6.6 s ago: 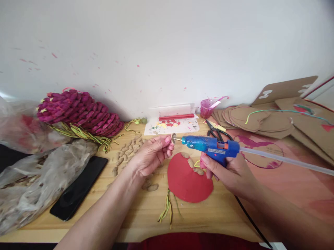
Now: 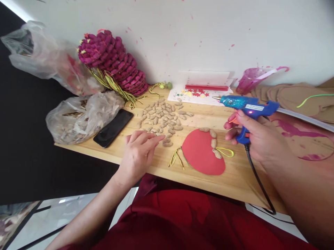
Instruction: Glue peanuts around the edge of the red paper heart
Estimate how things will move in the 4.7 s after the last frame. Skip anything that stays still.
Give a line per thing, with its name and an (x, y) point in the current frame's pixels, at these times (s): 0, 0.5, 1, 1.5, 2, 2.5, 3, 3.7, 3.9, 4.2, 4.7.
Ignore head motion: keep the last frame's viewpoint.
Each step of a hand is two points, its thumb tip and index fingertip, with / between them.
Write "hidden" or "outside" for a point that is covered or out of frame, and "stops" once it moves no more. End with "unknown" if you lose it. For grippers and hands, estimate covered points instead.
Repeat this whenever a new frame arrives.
blue hot glue gun: (250, 109) (249, 109) (248, 109) (246, 109) (246, 110) (247, 109) (246, 111) stops
left hand: (156, 142)/(163, 140) (164, 145)/(168, 143) (158, 138)/(161, 142) (165, 133)/(166, 134) (166, 134)/(166, 135) (175, 134)/(175, 134) (176, 131)/(175, 133) (169, 127)/(168, 132) (171, 129)/(170, 134) (176, 133)/(179, 135) (177, 133)/(178, 135)
right hand: (233, 111)/(233, 119) (232, 112)/(232, 120) (230, 113)/(231, 121) (231, 113)/(230, 122) (230, 114)/(229, 123) stops

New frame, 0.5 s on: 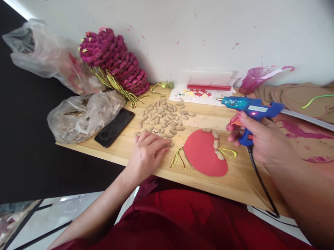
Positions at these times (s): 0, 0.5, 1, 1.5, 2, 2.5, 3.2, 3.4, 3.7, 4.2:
left hand: (165, 146)/(170, 144) (160, 139)/(162, 142) (167, 133)/(167, 134) (168, 134)/(167, 135) (177, 135)/(177, 135) (178, 131)/(177, 133) (171, 128)/(170, 132) (173, 129)/(172, 135) (178, 134)/(180, 136) (179, 134)/(179, 136)
right hand: (236, 113)/(235, 121) (234, 113)/(234, 122) (235, 114)/(233, 123) (234, 114)/(232, 123) stops

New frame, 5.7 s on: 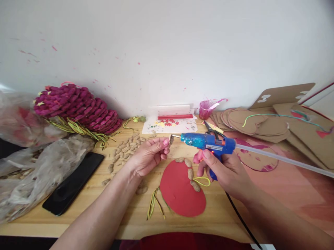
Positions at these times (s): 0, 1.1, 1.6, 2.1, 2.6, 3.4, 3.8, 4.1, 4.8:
peanut shell: (171, 140) (171, 140) (171, 140) (170, 140) (171, 141) (167, 136) (168, 136) (167, 136) (170, 150)
left hand: (172, 141)/(167, 145) (172, 141)/(167, 147) (171, 141)/(168, 145) (171, 141)/(167, 145) (171, 142)/(166, 147) (167, 138)/(160, 145) (167, 138)/(160, 145) (167, 138)/(160, 145) (171, 153)/(167, 152)
right hand: (202, 149)/(198, 162) (201, 149)/(203, 163) (200, 150)/(202, 165) (201, 149)/(203, 164) (199, 149)/(202, 164) (197, 155)/(199, 169) (196, 155)/(199, 171) (197, 155)/(200, 171) (196, 145)/(196, 153)

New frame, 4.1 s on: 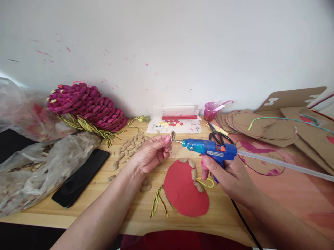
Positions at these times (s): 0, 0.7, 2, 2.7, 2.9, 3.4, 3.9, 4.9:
blue hot glue gun: (213, 151) (212, 145) (205, 148) stops
peanut shell: (173, 136) (175, 150) (177, 163) stops
left hand: (173, 137)/(165, 145) (176, 153)/(172, 152) (173, 166)/(175, 166) (173, 165)/(175, 165) (171, 170)/(174, 158) (172, 165)/(176, 162) (173, 165)/(176, 165) (173, 166)/(177, 164)
right hand: (202, 155)/(205, 171) (201, 146)/(201, 154) (195, 148)/(195, 160) (196, 149)/(196, 160) (196, 149)/(196, 159) stops

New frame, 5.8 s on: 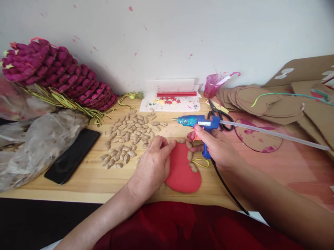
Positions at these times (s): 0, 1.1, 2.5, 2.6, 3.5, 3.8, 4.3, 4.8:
blue hot glue gun: (202, 124) (204, 121) (209, 119) (211, 118) (213, 115) (220, 113) (223, 114) (218, 116)
red paper heart with yellow tassel: (182, 169) (179, 168) (180, 170) (180, 170) (180, 167) (182, 165) (182, 161) (181, 163)
left hand: (168, 150)/(178, 144) (164, 174)/(165, 155) (143, 171)/(146, 168) (127, 166)/(132, 165) (157, 183)/(164, 173) (166, 182)/(172, 172) (176, 181)/(178, 174) (190, 141)/(191, 140)
right hand: (193, 125)/(192, 134) (195, 121)/(192, 129) (198, 118)/(199, 124) (200, 117)/(200, 123) (204, 114)/(203, 124) (211, 111)/(206, 123) (217, 112)/(205, 126) (212, 116)/(204, 130)

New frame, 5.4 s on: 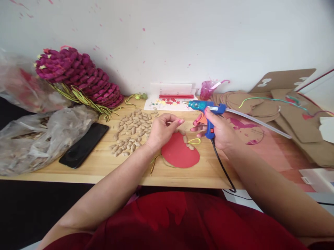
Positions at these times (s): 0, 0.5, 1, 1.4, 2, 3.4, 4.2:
blue hot glue gun: (210, 110) (202, 115) (201, 115) (203, 113) (202, 114) (201, 116) (200, 116)
left hand: (186, 120)/(179, 123) (176, 126)/(172, 126) (88, 133)/(89, 122) (135, 151)/(144, 142) (158, 163)/(165, 158) (130, 152)/(133, 152) (145, 155)/(150, 153)
right hand: (202, 106)/(199, 115) (195, 114)/(191, 116) (195, 117)/(193, 120) (199, 114)/(196, 122) (197, 114)/(193, 121) (194, 117)/(192, 120) (191, 117)/(192, 123)

